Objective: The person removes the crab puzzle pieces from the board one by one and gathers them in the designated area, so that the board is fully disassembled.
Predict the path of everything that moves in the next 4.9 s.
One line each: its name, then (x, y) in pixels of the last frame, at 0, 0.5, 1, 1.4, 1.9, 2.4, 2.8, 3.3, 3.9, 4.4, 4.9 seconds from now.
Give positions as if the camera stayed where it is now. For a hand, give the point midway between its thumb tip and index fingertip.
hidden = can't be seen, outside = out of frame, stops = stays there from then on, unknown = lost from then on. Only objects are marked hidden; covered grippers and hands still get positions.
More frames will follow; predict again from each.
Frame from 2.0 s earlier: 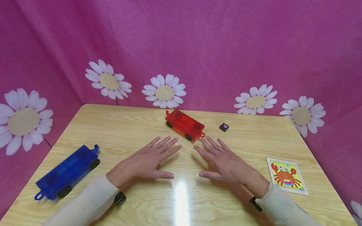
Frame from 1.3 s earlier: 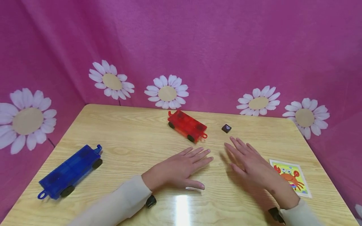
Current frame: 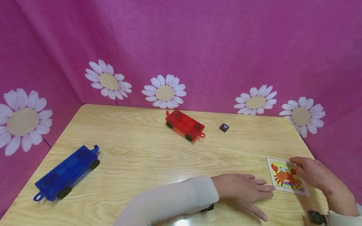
white crab puzzle board: (287, 176) (287, 176) (281, 174) (256, 170) (216, 166) (188, 166) (181, 164) stops
yellow puzzle piece with red claw: (274, 166) (275, 166) (269, 165) (246, 159) (208, 156) (180, 157) (172, 157) stops
yellow puzzle piece with crab eyes: (283, 168) (283, 167) (278, 166) (256, 162) (217, 159) (189, 159) (180, 157) stops
yellow puzzle piece with red claw and blue spot: (292, 170) (293, 170) (287, 169) (265, 166) (226, 161) (198, 160) (189, 158) stops
yellow puzzle piece with crab legs: (278, 176) (278, 175) (271, 174) (247, 168) (207, 164) (179, 166) (172, 165) stops
left hand: (269, 204) (274, 203) (268, 199) (242, 190) (201, 187) (175, 189) (169, 189) (173, 191) (193, 188) stops
right hand: (290, 161) (292, 161) (285, 161) (265, 160) (228, 156) (202, 156) (194, 153) (192, 151) (183, 149) stops

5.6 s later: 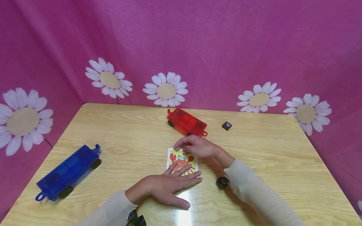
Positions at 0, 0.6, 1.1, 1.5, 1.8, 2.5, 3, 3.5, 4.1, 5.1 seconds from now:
yellow puzzle piece with red claw: (173, 156) (173, 156) (174, 155) (174, 156) (174, 156) (182, 151) (206, 148) (218, 147) stops
right hand: (181, 147) (181, 147) (177, 148) (176, 148) (176, 148) (185, 144) (208, 140) (218, 140) (217, 141) (207, 144)

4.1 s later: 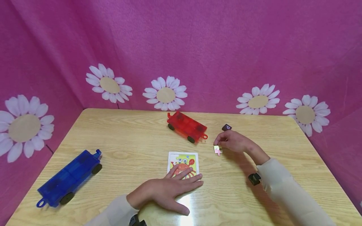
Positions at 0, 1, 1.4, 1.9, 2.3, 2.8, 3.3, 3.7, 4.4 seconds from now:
yellow puzzle piece with crab eyes: (183, 159) (183, 159) (183, 159) (183, 159) (183, 159) (182, 159) (182, 158) (190, 157) (226, 150)
right hand: (217, 143) (207, 147) (194, 151) (183, 154) (183, 155) (184, 154) (184, 152) (193, 150) (227, 144)

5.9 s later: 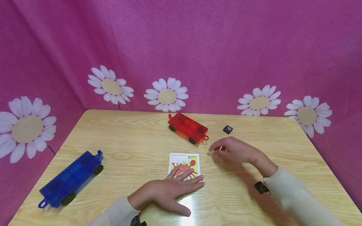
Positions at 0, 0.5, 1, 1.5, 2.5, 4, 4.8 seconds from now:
yellow puzzle piece with red claw and blue spot: (193, 162) (193, 162) (193, 162) (193, 162) (192, 161) (191, 162) (210, 156)
right hand: (214, 150) (195, 159) (194, 161) (194, 159) (191, 155) (189, 154) (210, 149)

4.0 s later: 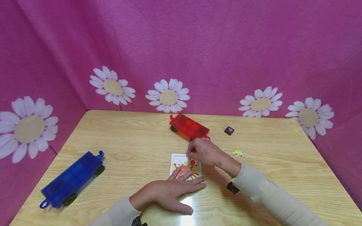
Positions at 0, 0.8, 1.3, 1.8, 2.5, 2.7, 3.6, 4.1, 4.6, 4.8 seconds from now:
yellow puzzle piece with red claw and blue spot: (193, 163) (212, 157) (236, 154) (256, 154) stops
right hand: (191, 155) (211, 150) (234, 147) (251, 148) (253, 147) (253, 147) (232, 147) (204, 152) (183, 157) (180, 159)

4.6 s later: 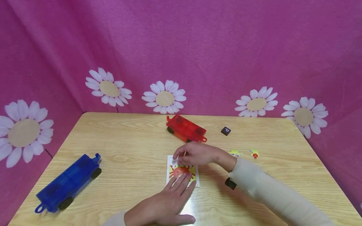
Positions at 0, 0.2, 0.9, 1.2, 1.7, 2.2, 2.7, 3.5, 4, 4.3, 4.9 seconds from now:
yellow puzzle piece with crab legs: (173, 170) (173, 170) (173, 170) (173, 170) (173, 170) (174, 169) (177, 167) (216, 167) (222, 171) stops
right hand: (180, 158) (177, 160) (176, 163) (176, 163) (175, 163) (175, 162) (178, 159) (213, 160) (219, 165) stops

